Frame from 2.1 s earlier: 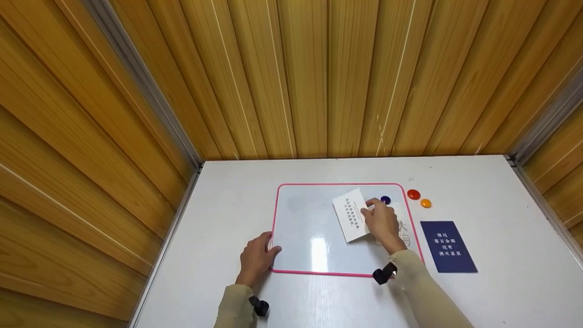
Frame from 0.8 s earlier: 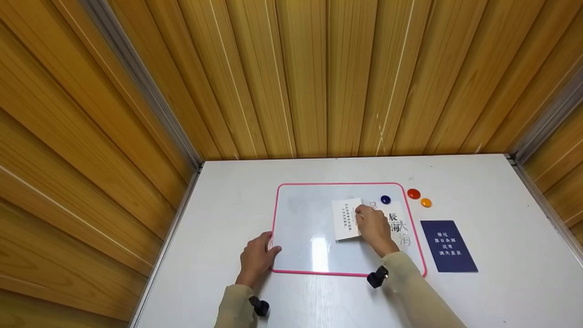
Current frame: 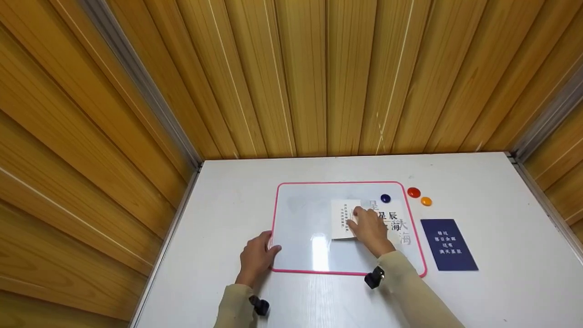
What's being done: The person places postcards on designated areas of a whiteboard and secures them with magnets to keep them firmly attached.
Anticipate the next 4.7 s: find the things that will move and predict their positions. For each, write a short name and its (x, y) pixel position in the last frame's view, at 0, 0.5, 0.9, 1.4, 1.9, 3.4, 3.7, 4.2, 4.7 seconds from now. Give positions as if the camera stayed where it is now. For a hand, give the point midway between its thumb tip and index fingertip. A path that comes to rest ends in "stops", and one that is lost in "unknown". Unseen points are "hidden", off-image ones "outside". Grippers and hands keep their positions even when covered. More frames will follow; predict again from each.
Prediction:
right hand: (356, 221) (354, 220) (353, 221) (352, 221) (352, 221) (356, 214) (360, 213) (368, 210) (381, 205)

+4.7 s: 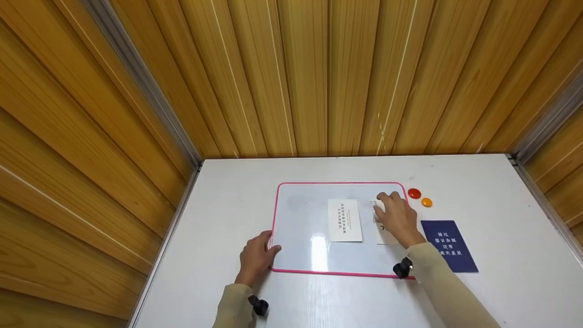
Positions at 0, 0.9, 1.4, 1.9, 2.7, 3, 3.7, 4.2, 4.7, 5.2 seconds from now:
right hand: (381, 206) (409, 200) (417, 201) (425, 202) (430, 206) (431, 207) (432, 208) (431, 208) (430, 203) (426, 200)

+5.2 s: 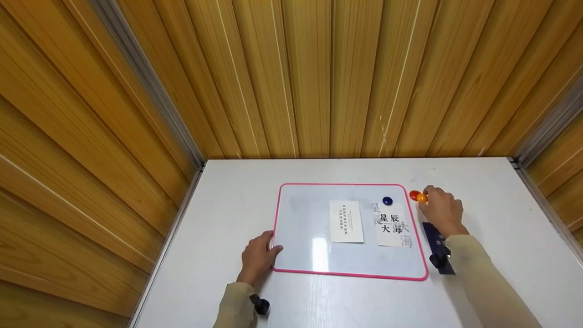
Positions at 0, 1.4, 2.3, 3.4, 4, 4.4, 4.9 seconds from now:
orange round magnet: (422, 198) (399, 193) (384, 191) (368, 190) (357, 192) (351, 194) (347, 197)
right hand: (427, 202) (404, 196) (388, 195) (373, 194) (361, 194) (356, 196) (351, 199)

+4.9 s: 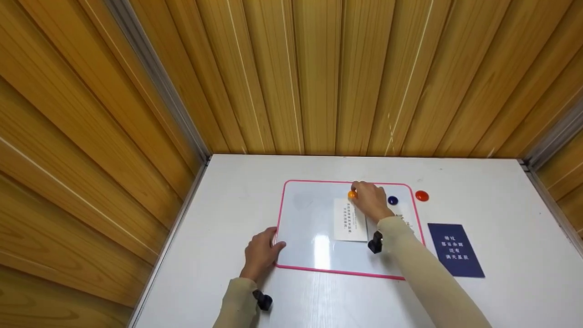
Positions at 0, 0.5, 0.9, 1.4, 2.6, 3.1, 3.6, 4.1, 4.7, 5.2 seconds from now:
right hand: (356, 197) (353, 199) (353, 200) (354, 201) (355, 200) (355, 197) (358, 197) (366, 198) (374, 202) (380, 205)

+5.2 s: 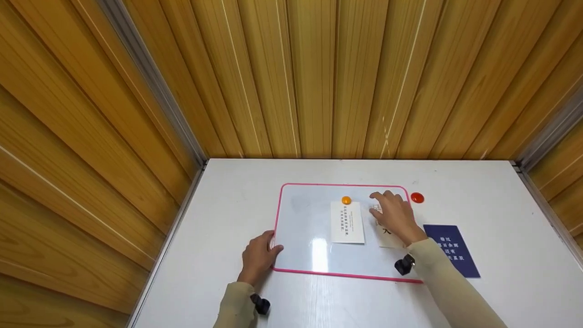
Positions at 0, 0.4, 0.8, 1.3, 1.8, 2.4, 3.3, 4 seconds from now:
right hand: (376, 207) (382, 209) (390, 212) (402, 216) (412, 222) (428, 231) (449, 241) (450, 244)

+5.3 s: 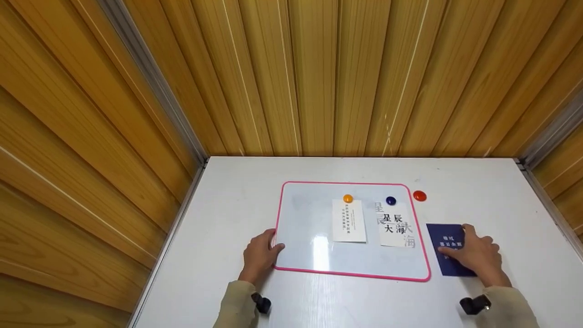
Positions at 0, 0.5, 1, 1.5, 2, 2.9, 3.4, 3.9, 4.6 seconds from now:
navy blue postcard: (454, 249) (453, 248) (451, 247) (451, 247) (450, 247) (450, 239) (446, 234) (441, 230) (436, 228)
right hand: (458, 240) (459, 245) (464, 239) (468, 237) (469, 235) (471, 225) (466, 220) (459, 218) (452, 215)

